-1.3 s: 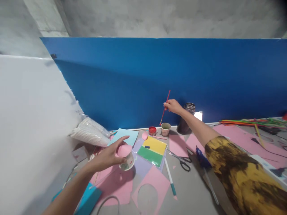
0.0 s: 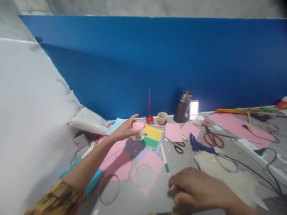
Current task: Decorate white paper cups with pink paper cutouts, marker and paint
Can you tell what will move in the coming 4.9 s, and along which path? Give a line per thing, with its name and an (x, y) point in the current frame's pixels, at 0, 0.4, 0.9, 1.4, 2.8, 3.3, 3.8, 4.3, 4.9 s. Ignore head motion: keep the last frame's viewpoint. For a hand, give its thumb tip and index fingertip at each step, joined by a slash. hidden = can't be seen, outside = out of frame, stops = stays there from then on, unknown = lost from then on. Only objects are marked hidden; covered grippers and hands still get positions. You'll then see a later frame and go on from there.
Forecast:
decorated cup with pink disc top: (139, 131) (143, 128) (104, 132) (106, 139) stops
left hand: (139, 132)/(138, 115) (144, 128)/(141, 115) (107, 132)/(102, 119) (109, 141)/(106, 128) (149, 161)/(149, 162) (142, 156)/(144, 154) (149, 167)/(145, 159) (146, 158)/(144, 162) (143, 154)/(144, 159)
right hand: (173, 191)/(168, 188) (177, 190)/(173, 190) (151, 168)/(151, 171) (148, 173)/(148, 178) (160, 145)/(160, 147) (166, 138)/(166, 140) (156, 162)/(155, 154) (153, 154)/(156, 158) (153, 156)/(154, 160)

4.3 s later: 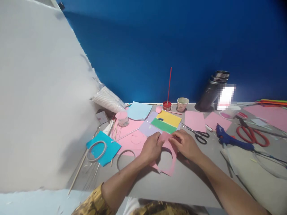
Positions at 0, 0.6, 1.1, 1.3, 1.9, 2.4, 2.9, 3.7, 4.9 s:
pink paper with circular hole: (165, 155) (164, 155) (165, 159) (165, 159) (171, 144) stops
short white paper cup: (232, 110) (232, 110) (232, 110) (232, 110) (232, 110) (232, 110) (238, 105) (247, 99) (248, 102)
left hand: (162, 140)/(160, 143) (159, 135)/(160, 140) (164, 138)/(159, 145) (163, 136)/(159, 145) (169, 143)/(168, 150) (175, 152)/(181, 152) (174, 153)/(180, 157) (174, 151)/(175, 156) (173, 150)/(175, 152)
right hand: (170, 138)/(172, 142) (169, 140)/(170, 144) (168, 139)/(166, 139) (168, 136)/(167, 135) (166, 138)/(166, 141) (163, 145)/(163, 142) (217, 106)/(224, 108) (248, 99)/(250, 93) (232, 112)/(236, 111)

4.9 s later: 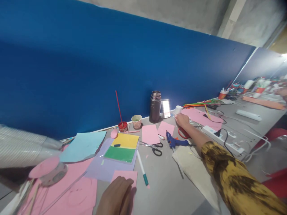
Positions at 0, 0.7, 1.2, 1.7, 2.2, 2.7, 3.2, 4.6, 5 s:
round red and white lid: hidden (163, 124) (170, 118) (169, 123) stops
left hand: (130, 188)/(134, 188) (131, 189)/(134, 190) (130, 188)/(133, 193) (129, 189)/(132, 193) (128, 182)/(128, 193) (125, 193)/(130, 190) (123, 188)/(127, 186) (12, 133)/(5, 129) (5, 142)/outside
right hand: (175, 120)/(176, 118) (170, 128)/(168, 131) (173, 119)/(172, 121) (137, 208)/(145, 200) outside (125, 199)/(135, 204) (133, 180)/(137, 178) (122, 189)/(125, 196) (123, 188)/(126, 197)

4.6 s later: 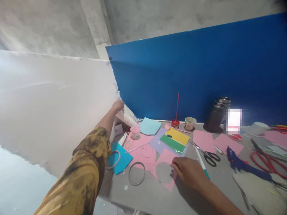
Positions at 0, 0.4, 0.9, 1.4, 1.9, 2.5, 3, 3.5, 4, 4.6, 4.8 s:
plain white paper cup: hidden hidden hidden hidden hidden hidden (144, 100) (179, 141) (171, 145) (173, 146) (174, 146)
white marker with teal cap: (201, 162) (201, 162) (201, 162) (201, 162) (201, 162) (201, 162) (201, 162) hidden hidden (201, 161) (206, 151)
left hand: (127, 106)/(125, 103) (124, 109)/(121, 105) (125, 105)/(124, 104) (128, 104)/(123, 101) (126, 105)/(124, 102) (125, 97)/(123, 95) (143, 94)/(140, 97) (177, 143)/(170, 129) (177, 144)/(173, 140) (175, 145)/(172, 142) (177, 149)/(172, 139)
right hand: (174, 163)/(175, 170) (174, 164)/(175, 172) (173, 164)/(174, 169) (173, 165)/(173, 169) (174, 166)/(174, 169) (174, 166)/(174, 169) (175, 162)/(174, 165) (181, 150)/(181, 139) (185, 158)/(184, 155) (202, 161)/(200, 161) (203, 147)/(200, 146)

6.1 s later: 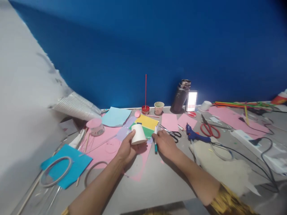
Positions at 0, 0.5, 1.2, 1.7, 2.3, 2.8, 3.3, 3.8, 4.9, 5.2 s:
plain white paper cup: (138, 134) (139, 134) (139, 134) (139, 135) (141, 132) (142, 132) (146, 135) (140, 131) (143, 134) (143, 135)
white marker with pink end: (181, 128) hidden hidden (159, 122) (152, 133) (169, 119) (165, 120) (166, 123) (157, 139) (156, 140)
left hand: (135, 130)/(140, 131) (136, 130)/(140, 130) (136, 130)/(140, 130) (135, 130)/(143, 131) (147, 142)/(148, 141) (139, 133)/(140, 141) (144, 131)/(139, 129) (137, 126)/(144, 126) (139, 128)/(145, 128) (139, 128)/(143, 128)
right hand: (158, 139)/(154, 137) (176, 128)/(175, 127) (191, 119)/(193, 121) (163, 114)/(163, 119) (155, 125)/(155, 127) (176, 112)/(174, 117) (168, 117)/(166, 119) (166, 120)/(164, 122) (156, 139)/(155, 140) (154, 140)/(153, 141)

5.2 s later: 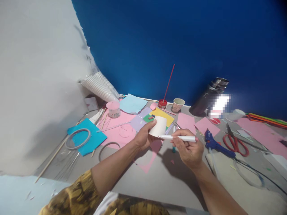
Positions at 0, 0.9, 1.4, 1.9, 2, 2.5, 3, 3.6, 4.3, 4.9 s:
left hand: (156, 120)/(160, 121) (156, 121)/(160, 123) (156, 121)/(160, 123) (157, 121)/(161, 123) (156, 120)/(159, 122) (157, 121)/(161, 123) (156, 121)/(162, 123) (156, 121)/(162, 123) (155, 120)/(163, 124) (155, 121)/(164, 124)
right hand: (173, 137)/(171, 138) (173, 137)/(171, 138) (173, 137)/(172, 137) (174, 136)/(173, 136) (173, 137)/(171, 138) (173, 136)/(171, 135) (174, 139)/(172, 139) (177, 137)/(174, 137) (179, 135)/(176, 136) (178, 135)/(176, 137)

